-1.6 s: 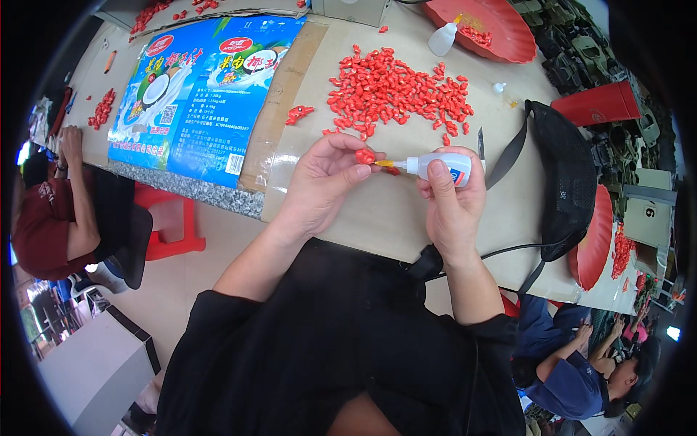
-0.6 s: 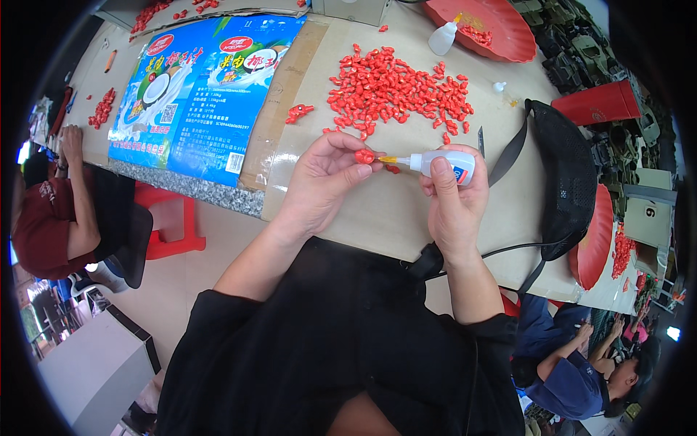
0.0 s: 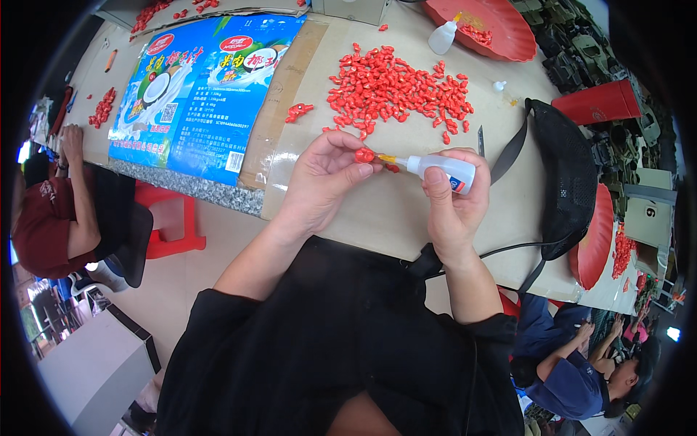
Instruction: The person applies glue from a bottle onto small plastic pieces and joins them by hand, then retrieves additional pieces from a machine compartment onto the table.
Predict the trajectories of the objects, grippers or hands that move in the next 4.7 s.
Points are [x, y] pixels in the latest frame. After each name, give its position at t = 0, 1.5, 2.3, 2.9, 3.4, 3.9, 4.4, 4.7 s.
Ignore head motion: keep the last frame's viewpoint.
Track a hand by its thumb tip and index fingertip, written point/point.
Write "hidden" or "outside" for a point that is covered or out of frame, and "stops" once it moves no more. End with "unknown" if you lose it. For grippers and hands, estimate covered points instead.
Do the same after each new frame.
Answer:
white glue bottle with yellow nozzle and blue label: [440, 170] [438, 168] [438, 169] [453, 156] [424, 188] [437, 179] [415, 169] [441, 170]
red plastic figurine body: [365, 155] [367, 155] [366, 156] [364, 148] [334, 155] [336, 156] [345, 161] [356, 163]
left hand: [372, 169]/[364, 147] [370, 169]/[368, 147] [371, 171]/[367, 147] [354, 158]/[364, 137] [324, 164]/[336, 145] [325, 166]/[337, 147] [332, 171]/[345, 150] [342, 168]/[360, 152]
right hand: [434, 173]/[448, 155] [436, 169]/[443, 153] [435, 167]/[444, 155] [451, 165]/[454, 134] [405, 167]/[412, 157] [410, 165]/[420, 155] [388, 174]/[405, 161] [404, 168]/[410, 158]

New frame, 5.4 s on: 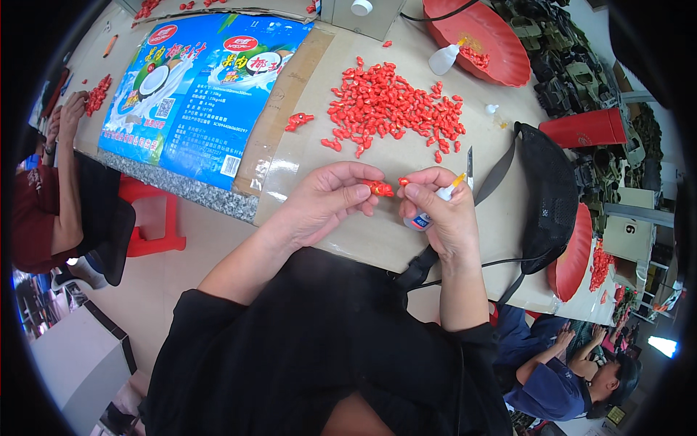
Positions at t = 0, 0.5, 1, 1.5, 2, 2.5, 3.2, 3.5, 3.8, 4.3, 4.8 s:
white glue bottle with yellow nozzle and blue label: [431, 207] [432, 207] [427, 209] [424, 211] [417, 212] [414, 210] [418, 205] [416, 205] [413, 201] [413, 200] hidden
small red plastic limb piece: [403, 182] [393, 195] [390, 197] [388, 198] [383, 200] [382, 200] [381, 194] [382, 197] [380, 196] [381, 196] hidden
left hand: [366, 188]/[382, 180] [367, 192]/[380, 185] [369, 191]/[380, 185] [370, 195]/[381, 187] [370, 206]/[376, 192] [370, 204]/[377, 192] [374, 198]/[377, 180] [373, 196]/[377, 182] [374, 193]/[377, 181] stops
right hand: [412, 190]/[410, 180] [397, 200]/[399, 195] [395, 202]/[396, 199] [393, 204]/[397, 201] [391, 208]/[392, 205] [388, 207]/[390, 206] [389, 196]/[390, 194] stops

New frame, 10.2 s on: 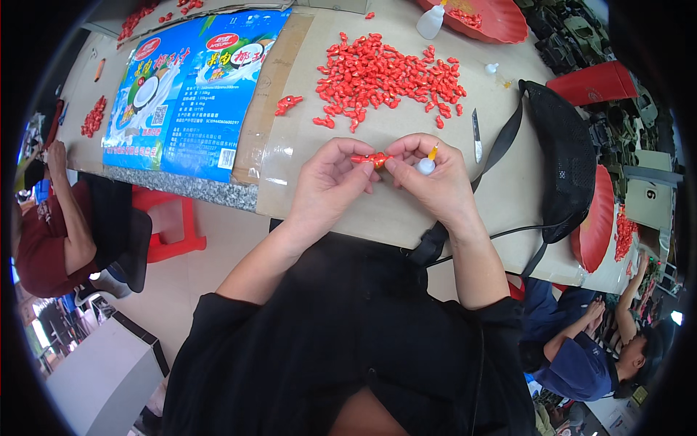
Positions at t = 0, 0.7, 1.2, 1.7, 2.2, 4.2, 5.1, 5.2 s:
white glue bottle with yellow nozzle and blue label: [424, 169] [417, 175] [420, 168] [417, 165] [433, 150] [459, 132] [444, 144] [444, 144]
red plastic figurine body: [372, 160] [369, 167] [369, 158] [369, 159] [365, 125] hidden hidden hidden
red plastic figurine body: [288, 105] [288, 105] [288, 105] [288, 105] [288, 105] [365, 134] stops
left hand: [371, 168]/[371, 152] [371, 173]/[373, 160] [370, 167]/[370, 149] [375, 173]/[373, 144] [372, 139]/[369, 115] [349, 135]/[358, 123] [357, 144]/[367, 118] [357, 144]/[367, 118]
right hand: [392, 163]/[391, 154] [386, 176]/[386, 171] [388, 169]/[387, 156] [387, 163]/[383, 149] [404, 139]/[415, 140] [471, 134]/[462, 114] [445, 144]/[443, 129] [445, 143]/[443, 129]

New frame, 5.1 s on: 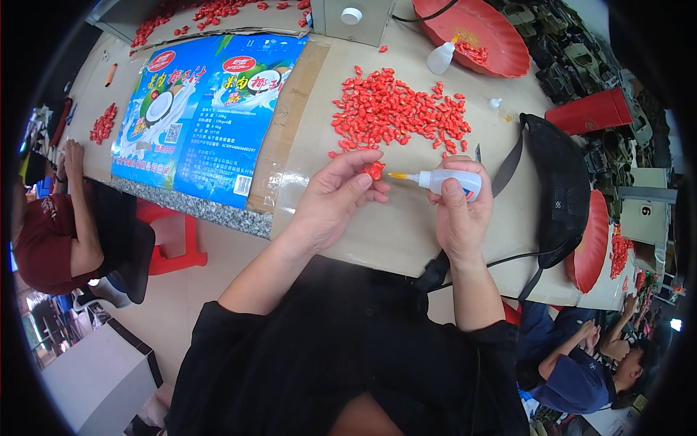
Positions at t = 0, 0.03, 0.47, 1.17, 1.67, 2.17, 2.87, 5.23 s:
white glue bottle with yellow nozzle and blue label: [451, 182] [451, 182] [448, 186] [444, 186] [445, 186] [445, 187] [444, 189] [440, 192]
right hand: [453, 183]/[450, 168] [452, 182]/[450, 167] [446, 188]/[449, 170] [439, 190]/[446, 171] [434, 190]/[446, 174] [433, 190]/[447, 174] [431, 193]/[446, 176] [425, 194]/[443, 179]

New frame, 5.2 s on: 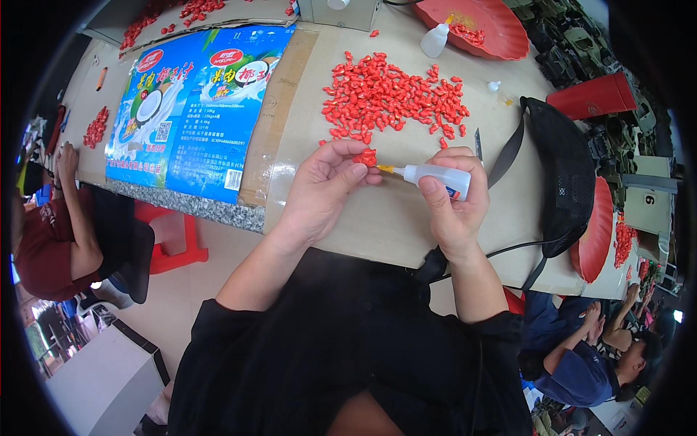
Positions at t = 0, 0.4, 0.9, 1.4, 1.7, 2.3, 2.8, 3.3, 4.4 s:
white glue bottle with yellow nozzle and blue label: [438, 179] [439, 174] [439, 175] [441, 173] [441, 174] [440, 174] [461, 149] [486, 143] [467, 153]
red plastic figurine body: [366, 158] [369, 159] [370, 159] [371, 159] [372, 160] [373, 162] [370, 159] [379, 161] [382, 176]

